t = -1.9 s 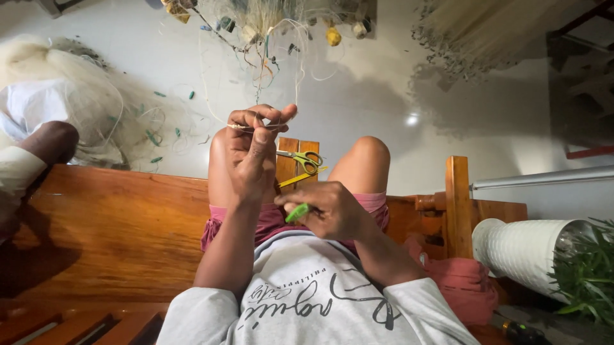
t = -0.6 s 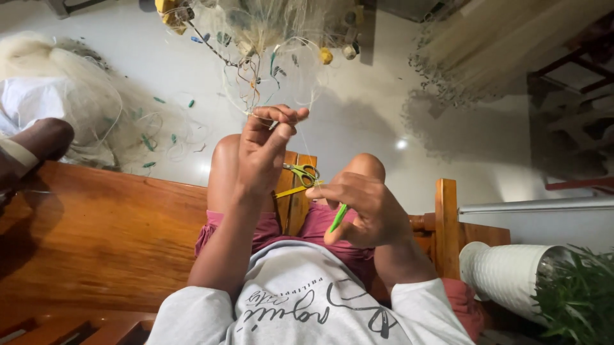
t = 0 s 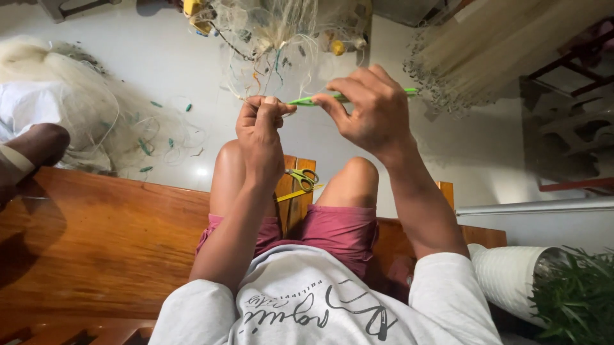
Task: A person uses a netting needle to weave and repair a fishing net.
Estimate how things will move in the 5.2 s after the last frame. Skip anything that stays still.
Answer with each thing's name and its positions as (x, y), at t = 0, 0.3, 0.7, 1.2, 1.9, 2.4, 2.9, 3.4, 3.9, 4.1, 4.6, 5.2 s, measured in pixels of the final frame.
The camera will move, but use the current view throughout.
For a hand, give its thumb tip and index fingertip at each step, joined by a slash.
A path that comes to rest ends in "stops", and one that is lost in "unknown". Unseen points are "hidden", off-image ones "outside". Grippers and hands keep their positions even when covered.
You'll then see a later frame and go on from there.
green netting needle: (345, 97) (312, 95) (336, 155) (346, 186) (336, 95) (348, 97) (343, 97) (340, 90) (350, 82) (360, 84) (362, 97) (364, 90)
fishing net with white cord and floats: (272, 46) (284, 42) (287, 45) (278, 51) (277, 52) (276, 37) (294, 40) (296, 41) (286, 43) (283, 41) (285, 36) (298, 34)
left hand: (273, 99)/(274, 108) (276, 99)/(280, 109) (296, 104)/(302, 109) (286, 114)/(275, 119) (288, 121)/(274, 118) (291, 105)/(268, 104) (299, 110)/(278, 107) (291, 114)/(270, 113) (288, 122)/(266, 118) (290, 112)/(261, 110) (292, 103)/(269, 108) (297, 99)/(271, 107)
right hand: (313, 97)/(329, 88) (312, 93)/(314, 70) (334, 146)/(325, 144) (333, 190)/(337, 193) (314, 103)/(300, 101) (330, 89)/(317, 100) (311, 100)/(307, 95) (301, 104)/(303, 106) (310, 89)/(307, 89) (319, 85)/(312, 93) (325, 95)/(326, 101) (316, 95)/(330, 96)

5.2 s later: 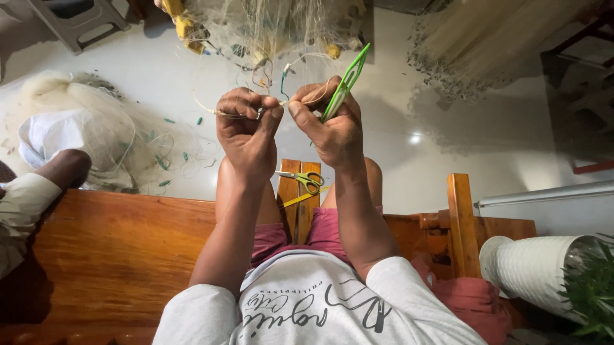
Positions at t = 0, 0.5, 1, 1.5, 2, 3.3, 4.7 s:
green netting needle: (341, 94) (333, 99) (318, 85) (316, 94) (312, 86) (314, 101) (334, 122)
fishing net with white cord and floats: (269, 46) (270, 52) (264, 50) (250, 50) (244, 46) (255, 54) (253, 61)
left hand: (277, 109)/(251, 119) (267, 119)/(248, 126) (259, 109)/(242, 112) (259, 112)/(240, 115) (259, 104)/(240, 117) (277, 127)/(259, 138) (283, 130)/(268, 137)
right hand: (293, 104)/(307, 103) (288, 111)/(300, 110) (285, 92)/(282, 98) (280, 105)/(282, 101) (272, 97)/(278, 91) (282, 118)/(282, 118) (295, 125)/(293, 132)

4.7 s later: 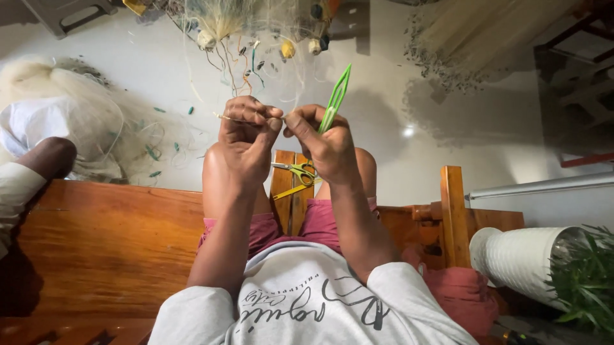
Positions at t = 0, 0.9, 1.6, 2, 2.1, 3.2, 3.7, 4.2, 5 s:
green netting needle: (331, 110) (333, 104) (296, 128) (295, 110) (295, 109) (490, 227) (442, 236) (304, 115) (282, 106)
fishing net with white cord and floats: (248, 44) (256, 45) (261, 41) (253, 37) (251, 38) (247, 43) (251, 39) (241, 41) (249, 41)
left hand: (279, 117)/(263, 125) (261, 119)/(256, 114) (268, 114)/(256, 114) (274, 117)/(262, 117) (276, 117)/(263, 117) (282, 119)/(263, 114) (279, 107)/(243, 111) (239, 134)/(234, 117) (238, 133)/(271, 119)
right hand: (291, 113)/(288, 120) (297, 105)/(290, 108) (304, 129)/(290, 124) (302, 114)/(290, 109) (304, 112)/(292, 106) (537, 259)/(555, 233) (459, 316)/(470, 300) (310, 122)/(299, 106) (285, 121)/(281, 98)

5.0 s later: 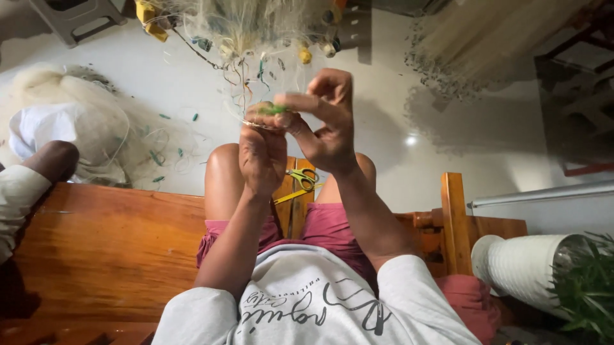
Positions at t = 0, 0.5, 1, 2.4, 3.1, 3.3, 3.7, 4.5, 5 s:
green netting needle: (282, 109) (332, 131) (320, 149) (330, 170) (403, 250) (333, 127) (320, 94) (370, 120) (319, 157)
fishing net with white cord and floats: (251, 48) (254, 47) (264, 50) (234, 44) (245, 43) (252, 44) (256, 44) (237, 43) (248, 41)
left hand: (240, 135)/(272, 122) (281, 129)/(261, 125) (271, 129)/(260, 126) (248, 118)/(245, 114) (278, 102)/(260, 105) (250, 96)/(255, 107) (253, 101)/(262, 117) (266, 104)/(266, 111) (284, 103)/(272, 114)
right hand: (284, 123)/(281, 101) (316, 137)/(317, 119) (298, 159)/(290, 163) (310, 178)/(291, 161) (387, 205)/(376, 202) (336, 130)/(331, 106) (292, 97)/(300, 83) (369, 137)/(365, 119) (300, 151)/(292, 148)

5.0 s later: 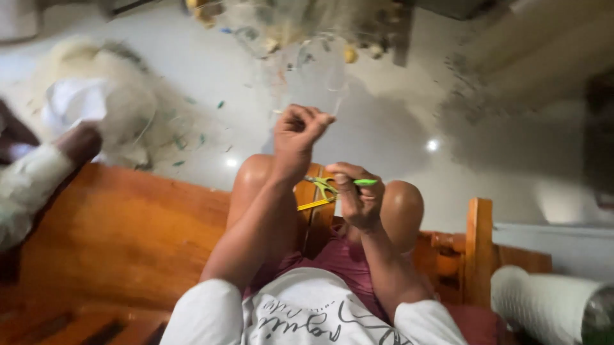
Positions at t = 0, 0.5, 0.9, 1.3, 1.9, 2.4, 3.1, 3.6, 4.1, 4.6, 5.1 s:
green netting needle: (357, 182) (379, 106) (379, 117) (362, 124) (340, 136) (343, 133) (346, 127) (362, 110) (524, 185) (562, 259) (549, 184)
fishing net with white cord and floats: (299, 46) (317, 41) (326, 48) (333, 51) (321, 50) (309, 40) (313, 42) (322, 41) (333, 31) (330, 27) (304, 34)
left hand: (326, 117)/(312, 127) (329, 124)/(322, 117) (328, 123)/(314, 119) (318, 124)/(296, 123) (320, 124)/(299, 122) (324, 118)/(303, 117) (332, 119)/(311, 118) (353, 119)/(331, 119) (327, 107)/(305, 110) (322, 103)/(301, 99) (317, 110)/(298, 108)
right hand: (337, 173)/(329, 167) (357, 102)/(344, 101) (356, 112)/(346, 113) (372, 126)/(345, 118) (346, 139)/(339, 134) (348, 136)/(341, 132) (351, 131)/(348, 124) (358, 126)/(380, 100) (524, 200)/(513, 179) (554, 271)/(544, 244) (527, 181)/(523, 168)

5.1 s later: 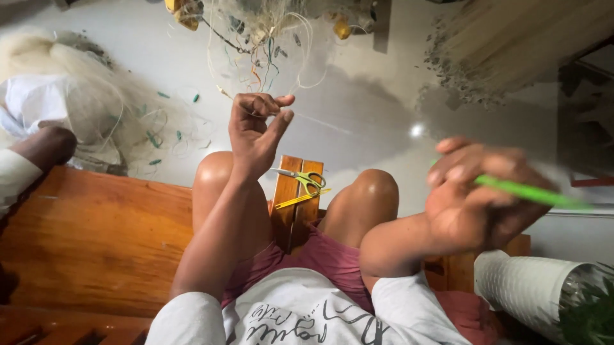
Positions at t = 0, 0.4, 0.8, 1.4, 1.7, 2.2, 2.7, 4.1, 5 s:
green netting needle: (523, 191) (508, 155) (497, 140) (330, 102) (328, 99) (299, 88) (367, 269) (298, 146) (342, 186)
fishing net with white cord and floats: (267, 34) (259, 46) (263, 57) (281, 49) (280, 41) (268, 34) (260, 47) (280, 29) (266, 47)
left hand: (287, 114)/(267, 114) (276, 114)/(258, 117) (277, 125)/(255, 127) (287, 124)/(264, 123) (292, 120)/(268, 117) (308, 115)/(291, 115) (294, 125)/(267, 125) (277, 123)/(292, 119) (285, 135)/(266, 136)
right hand: (500, 188)/(497, 173) (489, 149)/(483, 144) (496, 142)/(487, 133) (336, 104)/(328, 95) (322, 98)/(318, 90) (294, 98)/(299, 75) (356, 263)/(343, 255) (305, 152)/(306, 144) (318, 200)/(306, 176)

